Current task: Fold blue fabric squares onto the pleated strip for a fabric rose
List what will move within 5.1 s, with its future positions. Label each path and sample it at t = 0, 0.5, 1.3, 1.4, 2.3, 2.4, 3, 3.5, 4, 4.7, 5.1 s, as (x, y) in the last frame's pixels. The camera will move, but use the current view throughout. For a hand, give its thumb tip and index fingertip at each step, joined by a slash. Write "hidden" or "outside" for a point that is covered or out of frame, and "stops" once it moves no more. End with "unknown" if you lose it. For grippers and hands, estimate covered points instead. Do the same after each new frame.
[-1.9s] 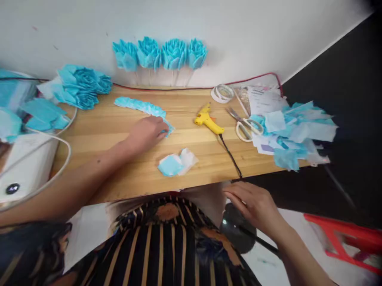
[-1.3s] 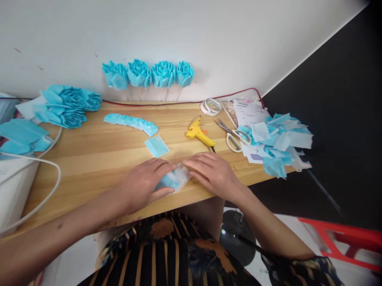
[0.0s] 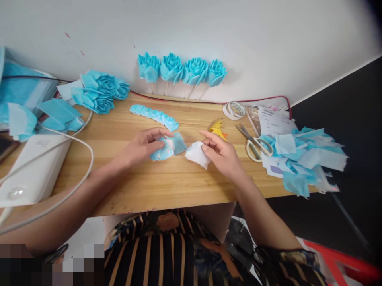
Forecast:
small white and blue fabric piece: (162, 149) (154, 135) (150, 144) stops
layered white and blue fabric square: (198, 155) (179, 140) (186, 127) (180, 132) (171, 143) (172, 141) (174, 136) (169, 132) (166, 130) (175, 126) (165, 135)
left hand: (168, 143)/(173, 138) (161, 132)/(160, 132) (155, 121)/(158, 120) (158, 121)/(161, 121) (165, 138)/(162, 145) (166, 138)/(163, 144) (164, 130)/(167, 131) (162, 132)/(163, 136) (160, 130)/(160, 137) (167, 137)/(168, 129) (164, 132)/(163, 137)
right hand: (202, 147)/(197, 133) (182, 129)/(175, 115) (186, 119)/(183, 110) (182, 121)/(179, 112) (170, 134)/(169, 131) (173, 130)/(172, 133) (180, 123)/(179, 126) (186, 118)/(174, 120) (178, 125)/(179, 132) (183, 118)/(186, 128) (180, 119)/(176, 126)

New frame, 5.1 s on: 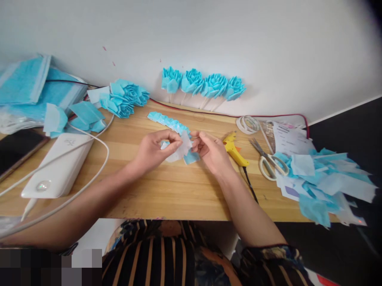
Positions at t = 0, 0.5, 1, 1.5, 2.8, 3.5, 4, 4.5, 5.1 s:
layered white and blue fabric square: (182, 145) (189, 154) (190, 153) (192, 146) (180, 138) (177, 138) (183, 158) (182, 156) (185, 147)
left hand: (181, 142)/(180, 146) (175, 132)/(176, 146) (180, 142)/(178, 152) (178, 139)/(180, 144) (176, 131)/(173, 132) (173, 129)/(170, 130) (185, 148)/(184, 147) (184, 145)/(186, 137) (179, 142)/(181, 144)
right hand: (198, 131)/(192, 137) (202, 132)/(198, 132) (186, 164)/(187, 151) (203, 138)/(202, 140) (185, 156)/(185, 123) (188, 152)/(184, 134) (185, 149)/(182, 146) (189, 145)/(187, 146) (196, 142)/(196, 142)

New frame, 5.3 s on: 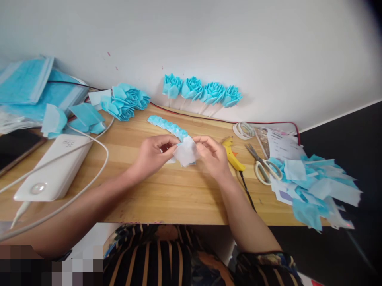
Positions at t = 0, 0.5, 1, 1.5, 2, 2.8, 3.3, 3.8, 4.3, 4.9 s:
layered white and blue fabric square: (186, 151) (186, 155) (186, 153) (189, 152) (186, 151) (182, 148) (188, 143) (179, 139) (184, 148) (190, 143)
left hand: (177, 147)/(179, 150) (183, 147)/(180, 155) (180, 144)/(174, 160) (187, 144)/(177, 158) (183, 146)/(175, 151) (180, 148)/(177, 128) (170, 143)/(179, 126) (177, 138)/(176, 141) (184, 142)/(176, 154) (181, 137)/(178, 137)
right hand: (195, 145)/(191, 143) (194, 145)/(195, 147) (197, 146)/(198, 148) (197, 142)/(198, 146) (195, 142)/(198, 138) (193, 143)/(191, 129) (194, 142)/(197, 125) (207, 132)/(199, 130) (190, 143)/(191, 150) (197, 139)/(198, 149)

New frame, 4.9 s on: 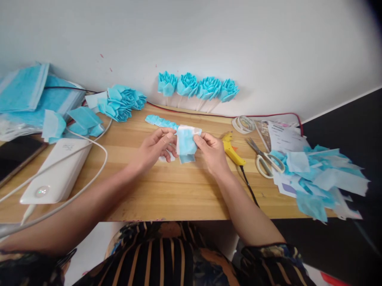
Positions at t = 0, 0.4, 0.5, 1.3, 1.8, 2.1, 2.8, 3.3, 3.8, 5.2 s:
layered white and blue fabric square: (187, 140) (189, 136) (190, 136) (186, 140) (186, 139) (185, 139) (184, 139) (180, 144) (177, 140) (172, 138)
left hand: (177, 134)/(175, 134) (176, 140)/(176, 147) (179, 143)/(178, 150) (179, 147)/(177, 151) (178, 144)/(174, 148) (176, 143)/(172, 147) (175, 140)/(171, 147) (179, 144)/(177, 127) (174, 139)/(173, 128) (172, 132)/(175, 135)
right hand: (194, 136)/(196, 146) (196, 134)/(194, 141) (196, 133)/(193, 138) (192, 136)/(189, 141) (192, 135)/(190, 139) (191, 135)/(188, 140) (192, 136)/(187, 141) (186, 140)/(185, 149) (185, 141)/(182, 146) (197, 135)/(195, 121)

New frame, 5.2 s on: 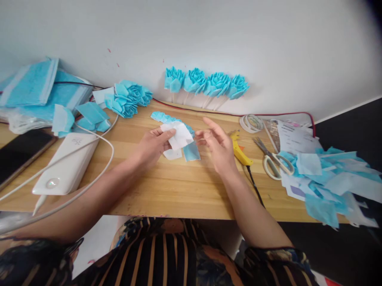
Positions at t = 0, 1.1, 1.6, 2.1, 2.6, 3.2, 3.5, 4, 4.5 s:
layered white and blue fabric square: (178, 135) (184, 132) (181, 137) (184, 133) (184, 134) (186, 140) (191, 132) (186, 139) (188, 149)
left hand: (178, 129)/(181, 132) (182, 134)/(188, 132) (177, 133)/(177, 130) (181, 132)/(178, 134) (188, 141)/(181, 129) (183, 142)/(181, 131) (185, 134)/(185, 129) (185, 139)/(180, 149) (189, 149)/(178, 158)
right hand: (203, 133)/(202, 118) (192, 143)/(186, 144) (188, 144)/(186, 145) (190, 142)/(192, 142) (191, 140)/(194, 140) (187, 144)/(188, 127) (193, 139)/(195, 123) (193, 139)/(190, 126) (189, 143)/(188, 146)

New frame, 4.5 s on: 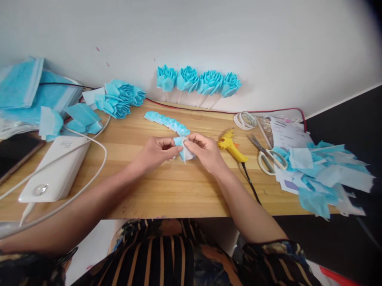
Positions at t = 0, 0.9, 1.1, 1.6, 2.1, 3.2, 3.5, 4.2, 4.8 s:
layered white and blue fabric square: (183, 148) (182, 143) (181, 144) (182, 140) (186, 136) (178, 138) (179, 142) (182, 146) (183, 149)
left hand: (184, 149)/(173, 158) (185, 147)/(180, 134) (181, 142)/(179, 136) (182, 141)/(184, 135) (179, 141)/(184, 139) (183, 136)/(181, 138) (177, 140)/(175, 134) (177, 142)/(178, 129) (183, 146)/(178, 148)
right hand: (183, 142)/(183, 145) (185, 139)/(183, 135) (188, 136)/(186, 134) (178, 146)/(181, 142) (195, 133)/(196, 138) (185, 142)/(176, 139) (198, 132)/(191, 130) (189, 136)/(188, 142) (190, 136)/(187, 140)

